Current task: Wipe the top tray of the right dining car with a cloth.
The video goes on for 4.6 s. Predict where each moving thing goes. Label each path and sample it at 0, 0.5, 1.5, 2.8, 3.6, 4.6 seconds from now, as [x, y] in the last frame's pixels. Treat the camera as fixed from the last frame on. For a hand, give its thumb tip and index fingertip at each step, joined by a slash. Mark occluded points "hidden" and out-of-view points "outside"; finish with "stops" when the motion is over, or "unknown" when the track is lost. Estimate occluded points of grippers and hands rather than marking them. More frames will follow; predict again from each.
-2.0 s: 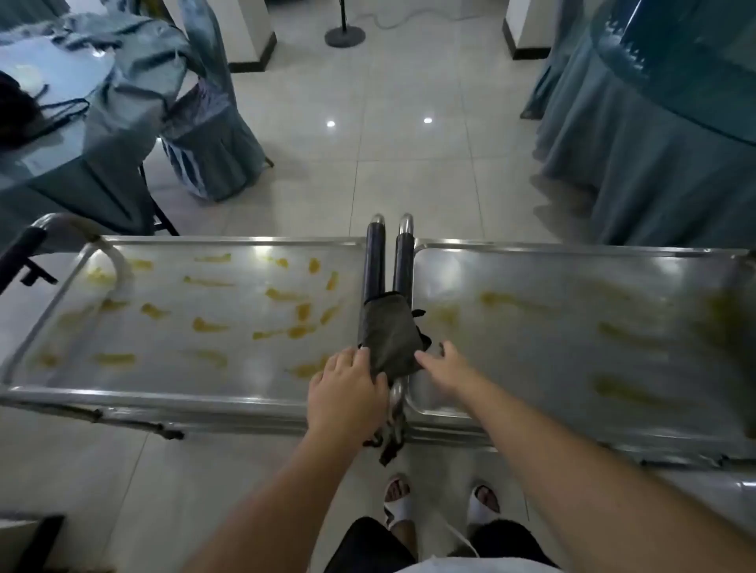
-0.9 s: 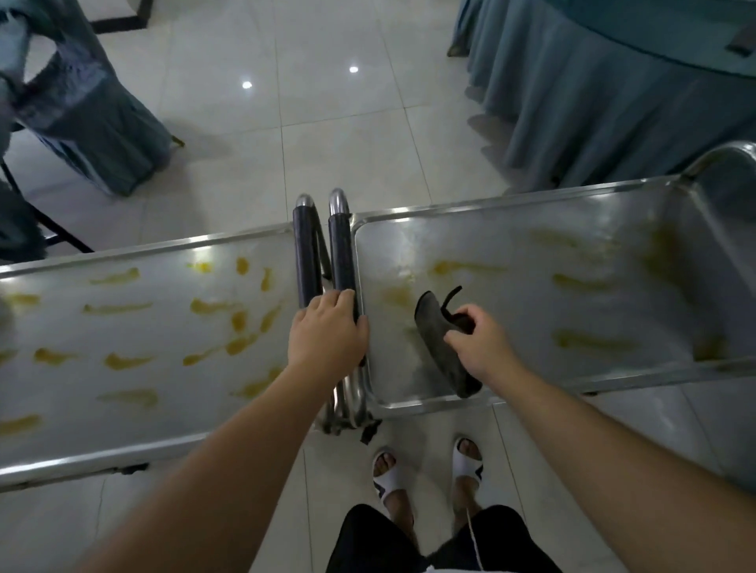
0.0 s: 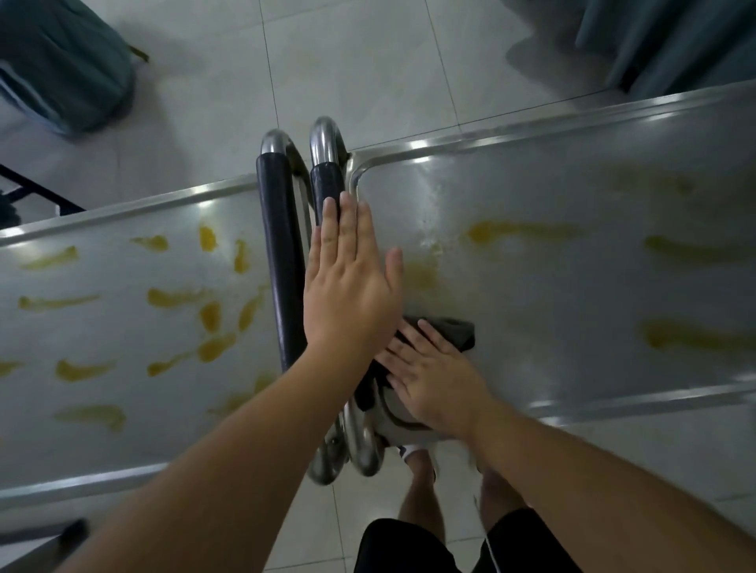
dark cleaning cloth: [419, 352] [401, 178] [463, 170] [528, 164] [630, 214] [683, 240]
right hand: [392, 376]/[375, 339] [376, 202]/[360, 173] [443, 196]/[431, 154] [503, 182]/[484, 151] [609, 235]/[582, 205] [655, 264]/[626, 234]

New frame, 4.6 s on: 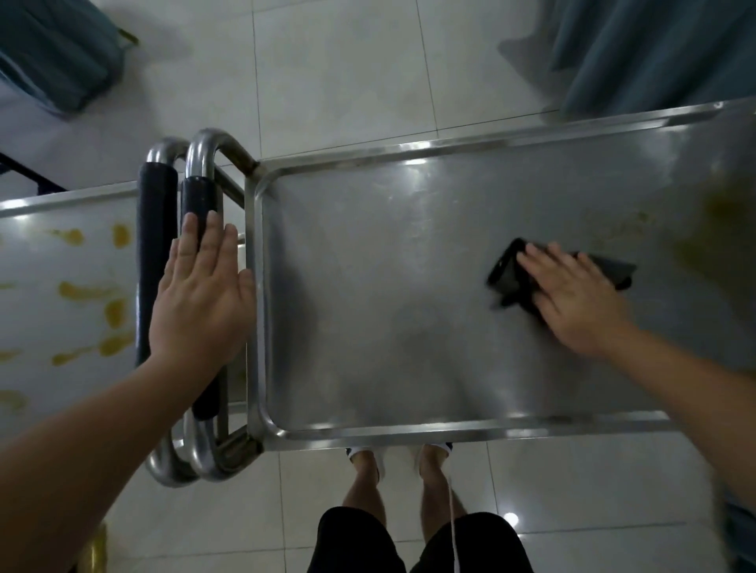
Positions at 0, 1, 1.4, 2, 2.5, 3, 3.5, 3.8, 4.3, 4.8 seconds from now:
dark cleaning cloth: [555, 278] [343, 200] [539, 196] [361, 222] [392, 249] [477, 258] [320, 316] [360, 327] [411, 349] [434, 383]
left hand: [245, 264]/[222, 221] [231, 262]/[219, 219] [229, 261]/[220, 218] [227, 262]/[219, 219] [229, 262]/[218, 218] [228, 261]/[219, 218] [235, 259]/[219, 217] [246, 261]/[221, 217] stops
right hand: [537, 298]/[521, 264] [318, 212]/[322, 174] [509, 191]/[541, 163] [340, 242]/[334, 202] [363, 263]/[376, 221] [453, 270]/[464, 230] [292, 338]/[302, 294] [342, 345]/[339, 305] [386, 356]/[409, 317] [417, 406]/[412, 360]

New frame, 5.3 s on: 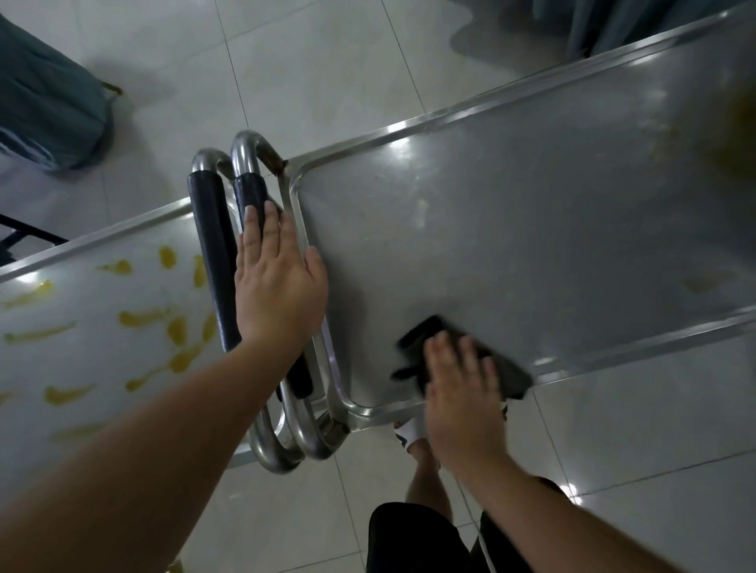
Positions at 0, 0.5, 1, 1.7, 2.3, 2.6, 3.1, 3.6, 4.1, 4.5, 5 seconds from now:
dark cleaning cloth: [458, 362] [443, 366] [614, 319] [617, 314] [739, 274] outside [623, 262] outside [604, 176] outside [537, 133]
left hand: [307, 243]/[274, 206] [310, 244]/[276, 204] [321, 253]/[296, 200] [536, 275]/[511, 238] [527, 241]/[497, 210] stops
right hand: [437, 385]/[440, 338] [434, 392]/[418, 354] [587, 327]/[599, 284] [597, 340]/[590, 294] [725, 290]/[712, 249] outside [605, 282]/[597, 240] outside [597, 196]/[581, 161] outside [530, 151]/[509, 119]

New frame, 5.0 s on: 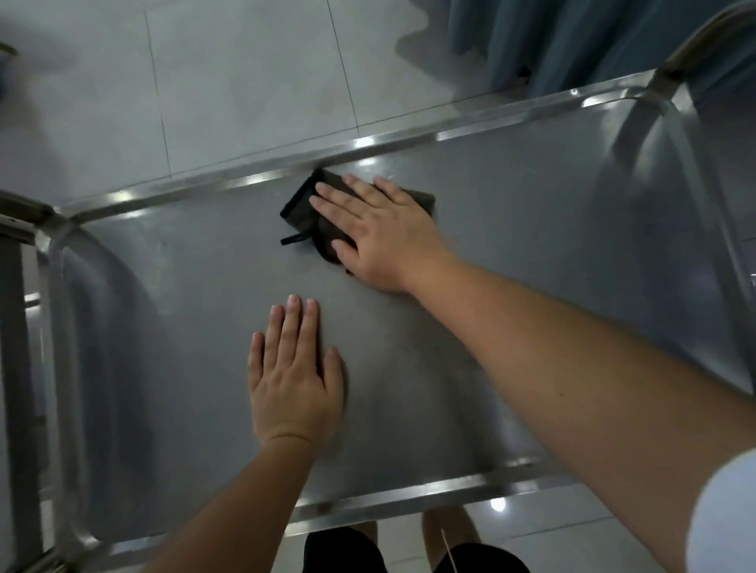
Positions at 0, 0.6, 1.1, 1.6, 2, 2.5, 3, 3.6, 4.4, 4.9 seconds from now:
dark cleaning cloth: [352, 215] [499, 157] [455, 162] [667, 224] [691, 385] [592, 125] [616, 412] [534, 156] [452, 154] [488, 445]
right hand: [337, 238]/[322, 192] [466, 158]/[506, 119] [436, 186]/[435, 133] [634, 235]/[661, 187] [668, 397]/[691, 344] [562, 133]/[587, 83] [595, 443]/[601, 379] [503, 171]/[522, 122] [426, 163]/[440, 112] [462, 477]/[467, 415]

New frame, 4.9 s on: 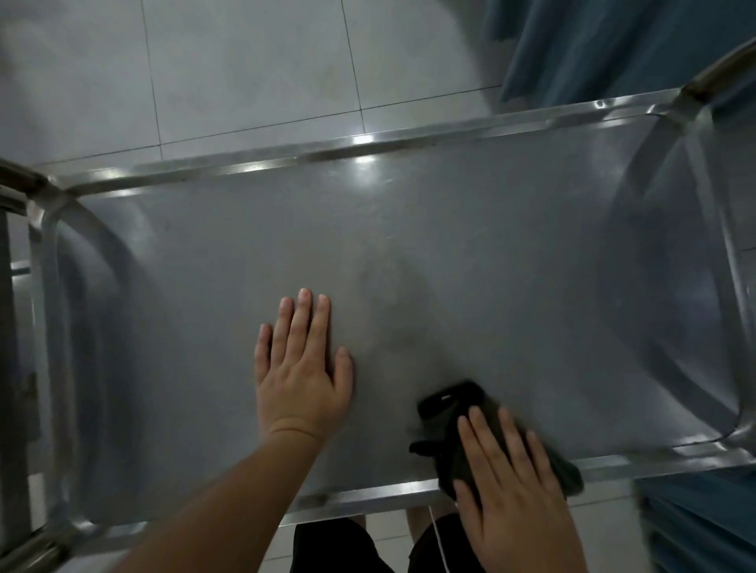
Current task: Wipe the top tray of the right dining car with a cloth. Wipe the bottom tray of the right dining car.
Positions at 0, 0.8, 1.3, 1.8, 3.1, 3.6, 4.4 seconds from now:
dark cleaning cloth: [490, 445] [413, 272] [413, 273] [385, 299] [313, 528] outside outside
left hand: [336, 348]/[314, 298] [333, 345]/[311, 295] [327, 343]/[313, 295] [321, 340]/[313, 296] [195, 567]/[217, 490] outside outside
right hand: [463, 474]/[471, 415] [387, 307]/[393, 250] [389, 300]/[395, 247] [359, 331]/[361, 273] [358, 560]/[332, 540] outside outside

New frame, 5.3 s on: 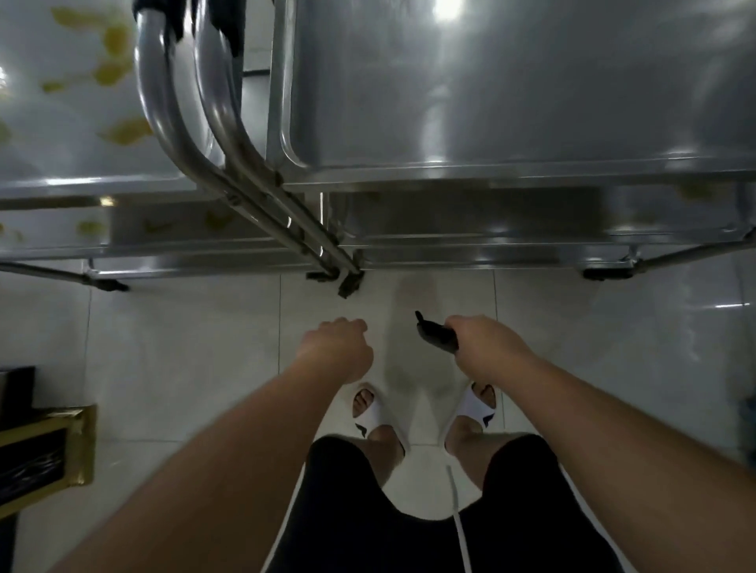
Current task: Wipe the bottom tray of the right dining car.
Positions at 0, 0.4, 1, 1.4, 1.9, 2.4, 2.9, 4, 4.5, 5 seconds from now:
dark cleaning cloth: [439, 336] [421, 300] [383, 206] [343, 211] [524, 203] [353, 197] [503, 177] [351, 196] [472, 210] [504, 206]
left hand: [361, 344]/[362, 323] [340, 292]/[337, 279] [325, 209]/[325, 211] [321, 212]/[321, 223] [322, 211]/[318, 224] [321, 210]/[320, 220] [321, 211]/[319, 225] [319, 211]/[316, 227] [319, 212]/[320, 223] [329, 226]/[320, 226]
right hand: [466, 350]/[452, 340] [440, 307]/[431, 307] [387, 213]/[378, 195] [336, 217]/[332, 191] [513, 205]/[538, 184] [336, 200]/[335, 172] [486, 169]/[511, 151] [333, 198]/[336, 169] [466, 220]/[474, 193] [498, 211]/[508, 182]

